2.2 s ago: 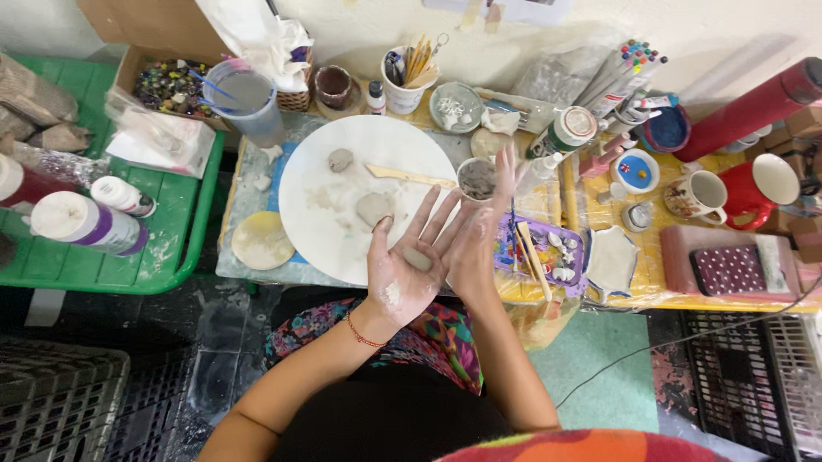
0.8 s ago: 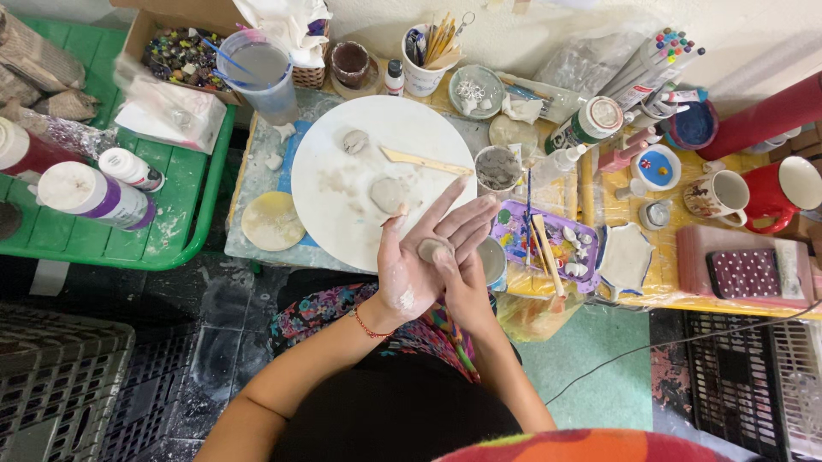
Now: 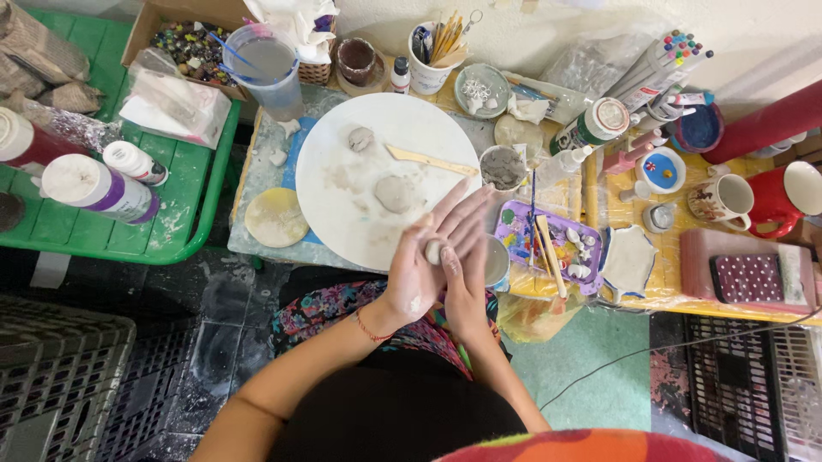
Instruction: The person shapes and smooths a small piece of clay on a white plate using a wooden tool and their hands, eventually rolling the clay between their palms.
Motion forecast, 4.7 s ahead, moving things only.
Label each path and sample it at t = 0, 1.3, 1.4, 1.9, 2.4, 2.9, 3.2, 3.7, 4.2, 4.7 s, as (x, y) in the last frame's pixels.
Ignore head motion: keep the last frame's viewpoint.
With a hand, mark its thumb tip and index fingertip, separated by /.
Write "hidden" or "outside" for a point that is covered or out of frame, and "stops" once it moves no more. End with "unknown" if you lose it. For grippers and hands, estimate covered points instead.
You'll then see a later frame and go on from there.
small gray clay ball: (434, 252) (395, 166) (397, 166) (393, 164) (389, 163) (374, 171) stops
wooden modeling tool: (432, 160) (432, 160) (432, 160) (432, 160) (432, 160) (432, 160) (415, 148) (425, 168) (426, 176) (425, 179)
left hand: (424, 215)/(467, 182) (391, 183)/(388, 156) (394, 183)/(393, 159) (393, 181)/(392, 154) (393, 181)/(390, 146) (391, 179)/(383, 157) (390, 181)/(381, 162) (389, 184)/(383, 163) (380, 185)/(377, 163) (382, 186)/(379, 162)
right hand: (448, 252)/(466, 218) (404, 176)/(414, 167) (403, 177)/(413, 168) (406, 175)/(404, 157) (401, 172)/(397, 154) (427, 193)/(423, 165) (425, 159)/(414, 132) (435, 174)/(437, 166) (435, 177)/(437, 172) (437, 179)/(438, 181)

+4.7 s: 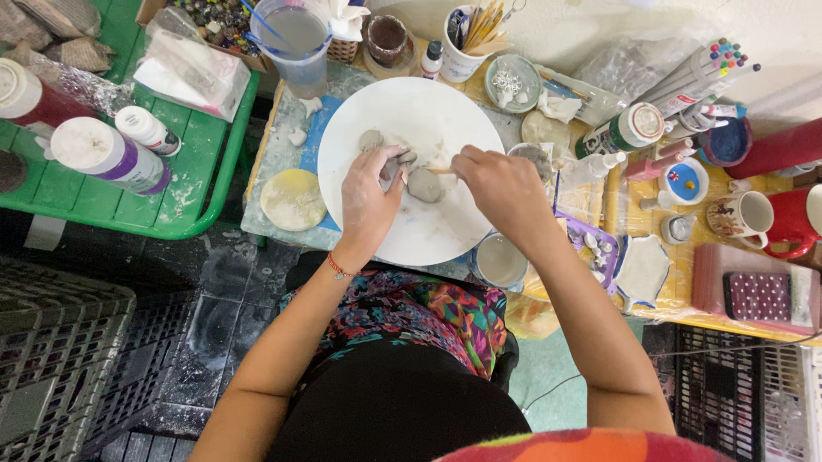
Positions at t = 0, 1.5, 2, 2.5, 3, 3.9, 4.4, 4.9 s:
small gray clay ball: (402, 158) (402, 174) (405, 187) (398, 174) (385, 142) (390, 140) (379, 143) (358, 133)
wooden modeling tool: (450, 171) (459, 160) (473, 138) (478, 162) (462, 138) (449, 138) (456, 142) (436, 122)
rough gray clay lump: (371, 140) (371, 140) (371, 140) (371, 140) (371, 140) (371, 140) (371, 140) (410, 135)
left hand: (403, 174)/(403, 148) (409, 188)/(401, 164) (413, 202)/(404, 176) (404, 184)/(398, 164) (397, 150)/(389, 131) (400, 149)/(390, 130) (392, 150)/(381, 132) (368, 145)/(353, 126)
right hand: (464, 173)/(465, 175) (470, 163)/(470, 159) (483, 148)/(485, 144) (488, 169)/(492, 167) (469, 144)/(474, 141) (460, 144)/(460, 143) (469, 155)/(471, 144) (428, 147)/(445, 125)

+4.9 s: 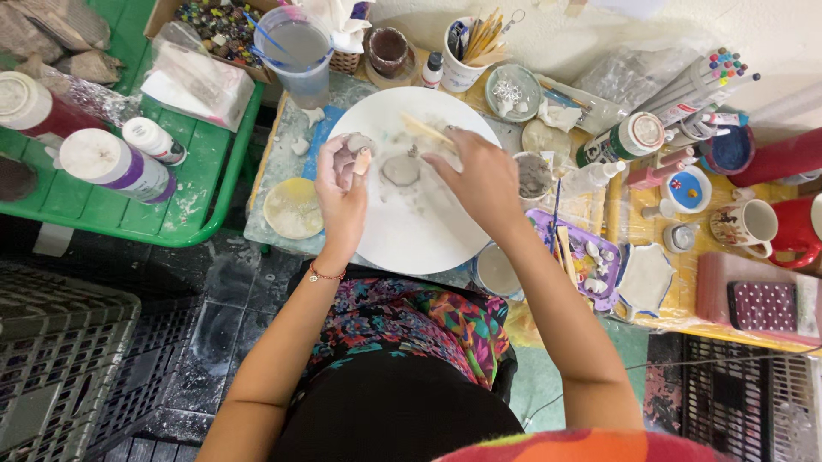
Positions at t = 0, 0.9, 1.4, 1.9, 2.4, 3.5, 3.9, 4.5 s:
small gray clay ball: (357, 145) (369, 149) (368, 152) (367, 152) (367, 151) (377, 165) (374, 156) (372, 154)
wooden modeling tool: (434, 133) (466, 115) (452, 125) (428, 155) (421, 155) (446, 177) (426, 177) (415, 171)
rough gray clay lump: (456, 185) (453, 141) (449, 142) (433, 229) stops
left hand: (367, 156)/(353, 138) (376, 160)/(367, 143) (374, 163)/(365, 145) (374, 162)/(365, 145) (374, 162)/(365, 145) (383, 173)/(372, 155) (384, 165)/(372, 147) (382, 164)/(373, 143)
right hand: (426, 158)/(442, 136) (451, 138)/(468, 127) (458, 141)/(468, 138) (439, 157)/(452, 152) (430, 154)/(448, 155) (453, 181)/(460, 178) (440, 181)/(444, 172) (425, 166)/(434, 161)

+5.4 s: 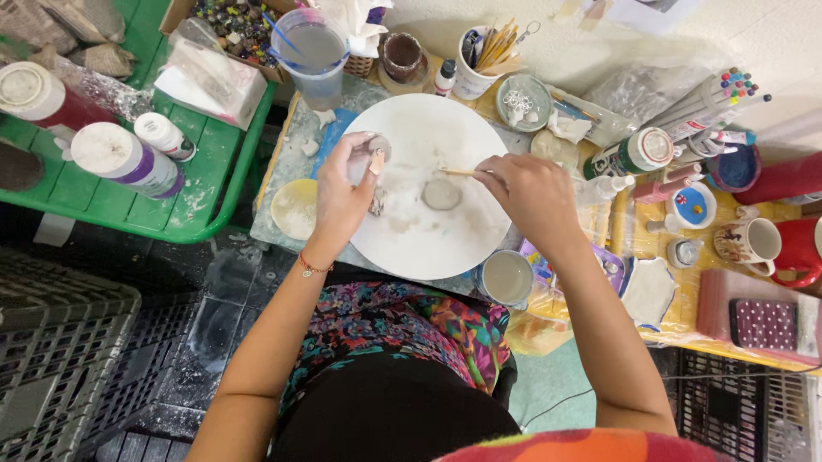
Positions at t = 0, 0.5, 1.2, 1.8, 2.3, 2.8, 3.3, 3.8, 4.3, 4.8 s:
small gray clay ball: (378, 148) (392, 155) (399, 159) (399, 159) (400, 162) (400, 160) (401, 162) (417, 190) (420, 197) (454, 243)
wooden modeling tool: (466, 173) (475, 174) (471, 157) (469, 160) (468, 161) (464, 156) (462, 138) (500, 201) (500, 181) (518, 203)
left hand: (382, 157)/(371, 137) (396, 161)/(388, 139) (404, 167)/(393, 148) (404, 168)/(393, 149) (405, 169)/(394, 150) (405, 169)/(394, 152) (406, 170)/(395, 150) (417, 203)/(415, 181) (424, 203)/(418, 183) (456, 249)/(457, 230)
right hand: (476, 177)/(486, 175) (487, 179)/(495, 177) (483, 165)/(487, 161) (481, 167)/(484, 166) (477, 161)/(484, 163) (478, 162)/(483, 162) (485, 154)/(476, 141) (518, 214)/(515, 202) (514, 191)/(511, 183) (530, 216)/(531, 205)

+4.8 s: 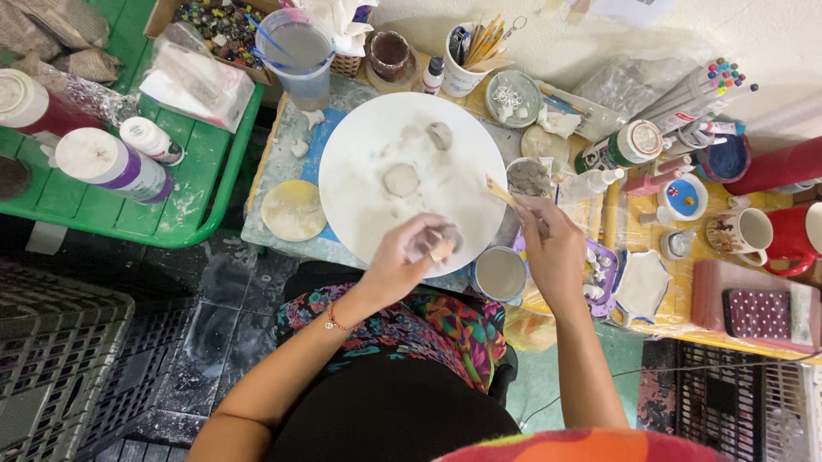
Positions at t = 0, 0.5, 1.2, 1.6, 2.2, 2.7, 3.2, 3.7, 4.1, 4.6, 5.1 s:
small gray clay ball: (444, 240) (376, 163) (380, 175) (378, 168) (407, 134) (407, 129) (406, 130) (380, 164) (383, 175) (377, 162) (378, 160)
wooden modeling tool: (507, 198) (457, 187) (438, 186) (428, 180) (440, 168) (439, 169) (424, 164) (466, 185) (470, 201) (464, 181) (463, 182)
left hand: (447, 246)/(447, 227) (378, 175)/(370, 153) (385, 187)/(375, 165) (382, 178)/(371, 159) (409, 139)/(409, 125) (411, 134)/(407, 119) (409, 135)/(406, 122) (384, 168)/(382, 149) (389, 182)/(379, 164) (383, 169)/(373, 151) (382, 168)/(372, 150)
right hand: (520, 211)/(521, 200) (474, 196)/(472, 187) (449, 192)/(452, 187) (451, 207)/(441, 190) (453, 176)/(454, 171) (447, 177)/(449, 174) (445, 190)/(435, 171) (477, 198)/(482, 194) (482, 213)/(485, 209) (478, 186)/(477, 182) (472, 189)/(475, 187)

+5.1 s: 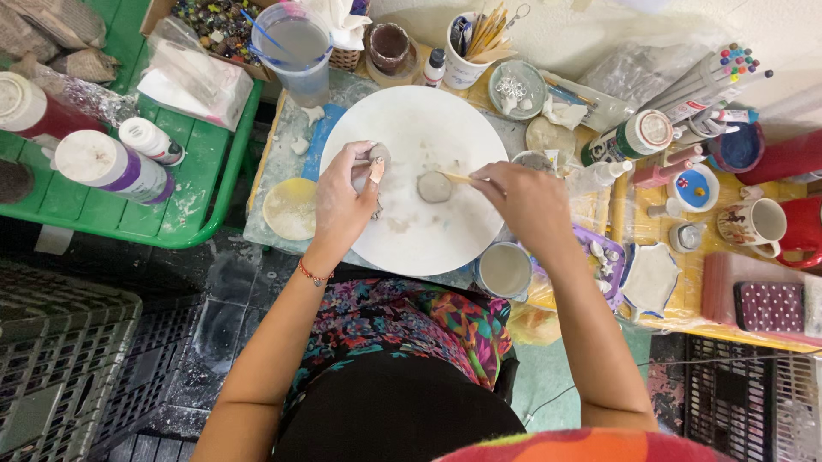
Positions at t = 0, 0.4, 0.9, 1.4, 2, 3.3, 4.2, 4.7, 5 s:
small gray clay ball: (378, 157) (378, 165) (379, 153) (381, 154) (382, 156) (399, 187) (395, 181) (396, 180) (390, 177)
wooden modeling tool: (465, 178) (462, 165) (477, 189) (469, 160) (459, 161) (489, 203) (510, 200) (492, 184) (512, 186)
rough gray clay lump: (376, 209) (376, 209) (376, 209) (376, 209) (376, 209) (376, 209) (376, 209) (376, 209) (498, 165)
left hand: (382, 164)/(372, 146) (384, 172)/(372, 155) (384, 164)/(373, 142) (384, 164)/(373, 145) (386, 167)/(375, 146) (405, 196)/(395, 176) (398, 193)/(387, 173) stops
right hand: (474, 185)/(477, 183) (488, 186)/(480, 174) (489, 196)/(492, 196) (479, 167)/(482, 164) (469, 169)/(474, 168) (505, 222)/(503, 208) (525, 221)/(523, 208) (522, 208)/(499, 188) (532, 209)/(520, 190)

